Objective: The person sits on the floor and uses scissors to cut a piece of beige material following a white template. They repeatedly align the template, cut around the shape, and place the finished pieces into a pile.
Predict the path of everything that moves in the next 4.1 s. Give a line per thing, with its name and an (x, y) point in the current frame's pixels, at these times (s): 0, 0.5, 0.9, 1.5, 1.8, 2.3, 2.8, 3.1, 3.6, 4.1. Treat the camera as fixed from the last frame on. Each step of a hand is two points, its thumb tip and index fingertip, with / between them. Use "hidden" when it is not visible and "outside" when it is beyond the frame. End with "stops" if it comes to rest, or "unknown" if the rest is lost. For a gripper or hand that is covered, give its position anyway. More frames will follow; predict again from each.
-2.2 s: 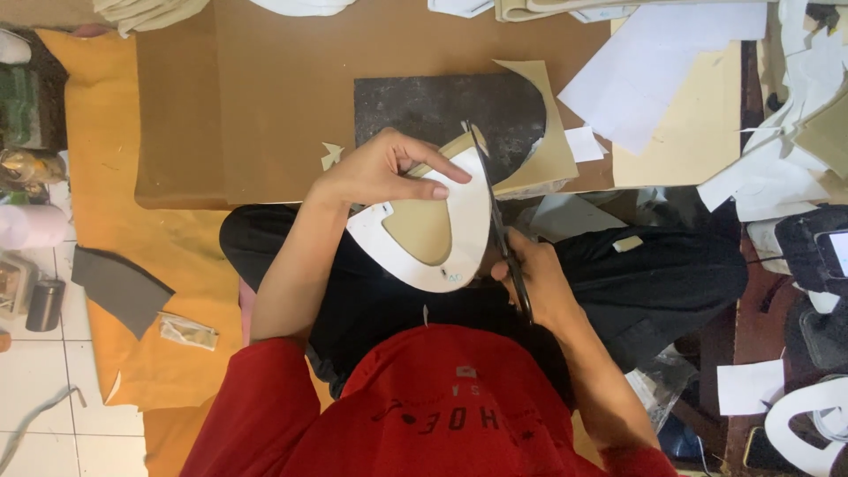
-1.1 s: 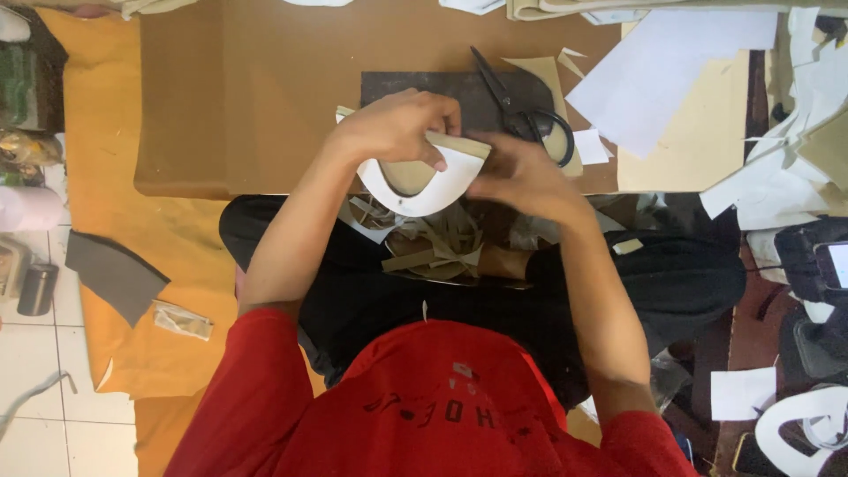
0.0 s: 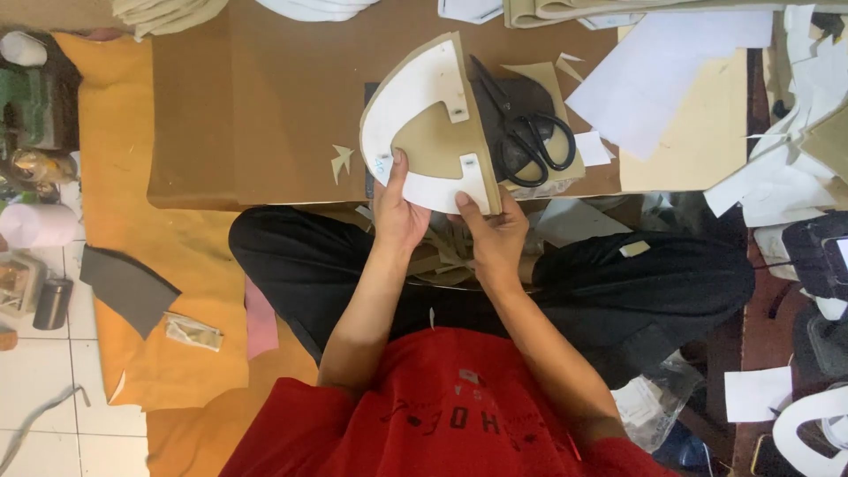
black scissors: (519, 127) (519, 127) (509, 125) (485, 222) (475, 223) (477, 222) (475, 226) (481, 224) (480, 225) (493, 224)
white U-shaped template: (424, 130) (417, 127) (386, 100) (381, 84) (393, 91) (397, 92) (398, 94) (412, 108) (417, 119) (435, 141)
beige half-oval piece: (432, 135) (425, 134) (394, 105) (389, 87) (401, 93) (404, 93) (405, 95) (417, 112) (421, 123) (439, 143)
left hand: (398, 149)/(404, 128) (427, 169)/(411, 135) (398, 138)/(375, 108) (393, 118)/(370, 93) (406, 130)/(384, 103) (408, 132)/(394, 106) (411, 132)/(394, 104) (422, 146)/(405, 117) (428, 160)/(417, 131) (443, 179)/(431, 146)
right hand: (460, 191)/(469, 183) (462, 190)/(471, 187) (524, 161)/(547, 129) (478, 244)/(469, 241) (469, 244)/(460, 239) (476, 247)/(465, 245) (461, 253)/(473, 266) (470, 251)/(468, 250) (462, 250)/(470, 260) (481, 241)/(469, 244)

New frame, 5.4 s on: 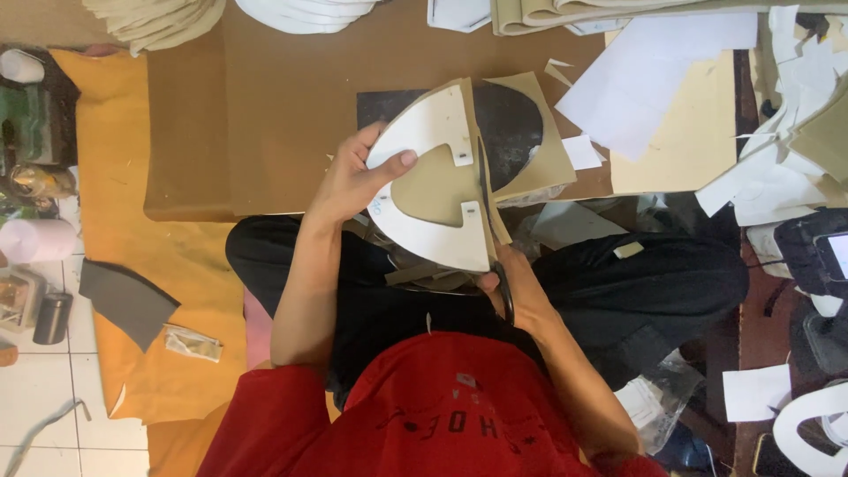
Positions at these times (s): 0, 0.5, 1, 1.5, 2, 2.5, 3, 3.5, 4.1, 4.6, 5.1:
black scissors: (493, 238) (490, 240) (502, 238) (498, 225) (518, 108) (525, 117) (525, 117) (525, 117) (525, 117) (522, 105) (513, 108)
white U-shaped template: (429, 180) (427, 187) (439, 216) (440, 215) (419, 127) (415, 111) (420, 95) (412, 106) (413, 105) (400, 115) (397, 118)
beige half-oval piece: hidden (416, 207) (448, 231) (433, 197) (396, 100) (354, 73) (134, 28) outside outside stops
left hand: (413, 156)/(407, 148) (413, 159)/(410, 130) (436, 191)/(433, 147) (439, 189)/(438, 149) (383, 126)/(386, 118) (390, 123)/(397, 113) (292, 83)/(287, 77) outside (359, 115)/(332, 127) (369, 144)/(364, 142) (451, 156)/(403, 136)
right hand: (480, 270)/(459, 229) (479, 290)/(467, 260) (495, 284)/(469, 223) (474, 234)/(479, 242) (516, 141)/(541, 121) (443, 110)/(469, 104) (460, 91)/(482, 62) (450, 93)/(463, 76) (452, 82)/(462, 79) (504, 135)/(525, 115) (522, 146)/(536, 126)

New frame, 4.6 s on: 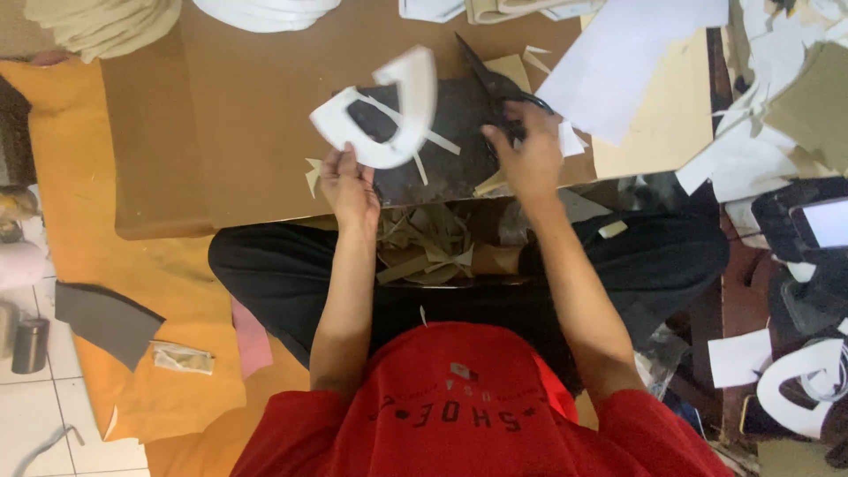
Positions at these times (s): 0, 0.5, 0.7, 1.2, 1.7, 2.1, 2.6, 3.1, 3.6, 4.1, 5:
black scissors: (504, 95) (494, 98) (493, 90) (550, 82) stops
white U-shaped template: (379, 114) (377, 119) (377, 119) (377, 119) (377, 119) (377, 119) (377, 119) (377, 119) (384, 112) (441, 47) outside
beige offcut with curved edge: (509, 152) (509, 152) (514, 169) (493, 177) hidden hidden hidden hidden hidden hidden hidden
thin beige trimming: (417, 127) (417, 127) (417, 127) (417, 127) (417, 127) (400, 116) (400, 117) (429, 187) hidden hidden hidden
small white angular template: (431, 7) (431, 7) (431, 7) (431, 7) (431, 7) (431, 7) (431, 7) (431, 7) (431, 7) (431, 7) outside
left hand: (348, 145)/(343, 143) (436, 154)/(386, 137) (511, 189)/(492, 146) (477, 182)/(479, 175) (491, 269)/(480, 219) (445, 153)/(446, 153) (453, 160)/(457, 151) (452, 244)/(456, 242) (401, 138)/(401, 138) outside outside
right hand: (487, 128)/(507, 106) (506, 137)/(518, 116) (509, 133)/(517, 109) (567, 115)/(569, 91) (563, 115)/(570, 92) (550, 120)/(562, 99) (486, 121)/(491, 113) (494, 119)/(494, 115) (413, 139)/(445, 104) (457, 69)/(466, 66) outside

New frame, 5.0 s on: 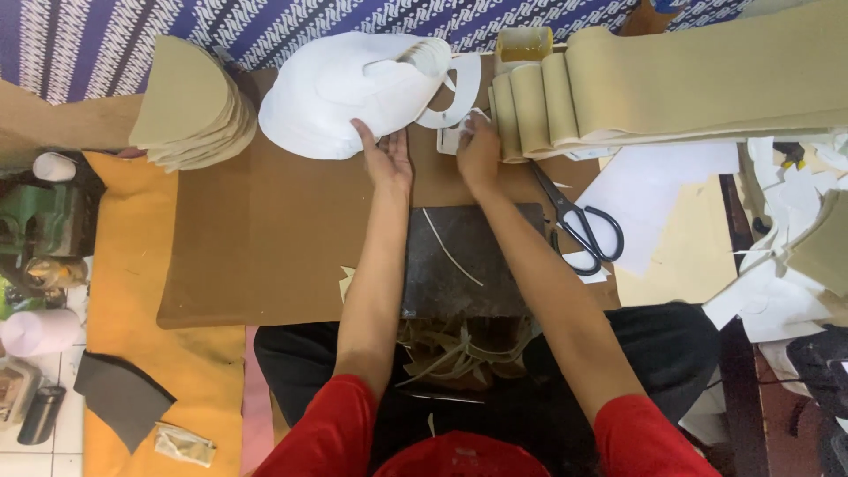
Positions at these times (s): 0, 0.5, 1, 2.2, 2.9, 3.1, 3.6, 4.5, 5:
black scissors: (575, 221) (575, 221) (575, 221) (608, 227) (649, 266) stops
small white angular template: (456, 136) (462, 137) (461, 153) (468, 165) stops
long beige fabric strip: (702, 77) (702, 77) (702, 77) (719, 71) (573, 177) (537, 195) (473, 229) (475, 240) (446, 248)
left hand: (349, 112)/(372, 124) (395, 118)/(412, 119) (440, 146)/(418, 153) (612, 70)/(566, 75) (442, 240)/(432, 218) (379, 237)/(350, 228) (564, 259)/(508, 236) (350, 276)/(340, 248) (273, 340)/(268, 313)
right hand: (465, 131)/(472, 113) (455, 167)/(450, 150) (462, 180)/(456, 165) (561, 208)/(570, 195) (726, 138)/(717, 132) (721, 155)/(727, 143) (569, 253)/(559, 237) (603, 223)/(647, 209) (487, 237)/(496, 197)

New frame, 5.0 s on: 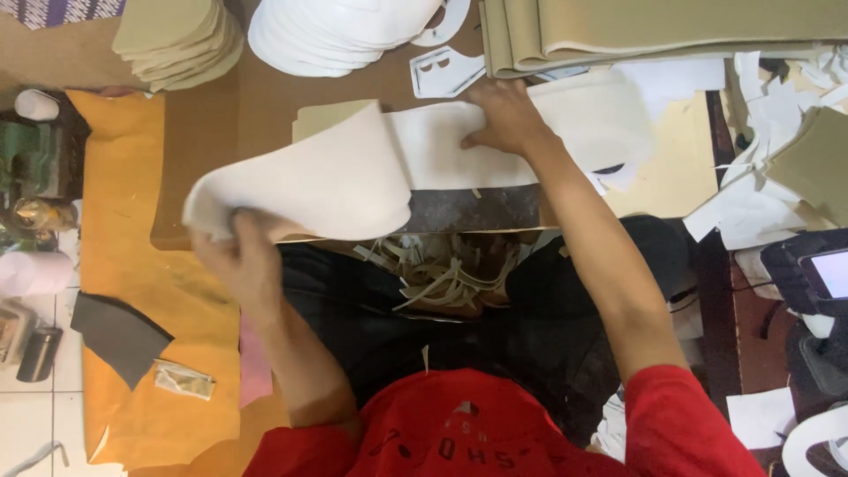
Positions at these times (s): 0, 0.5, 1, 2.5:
long beige fabric strip: (417, 152) (502, 93) (534, 155) (526, 166)
left hand: (241, 217)/(235, 193) (184, 183)/(191, 192) (274, 190)/(272, 177) (309, 198)/(321, 174)
right hand: (461, 150)/(470, 111) outside (757, 123)/(786, 82) (375, 167)/(388, 169)

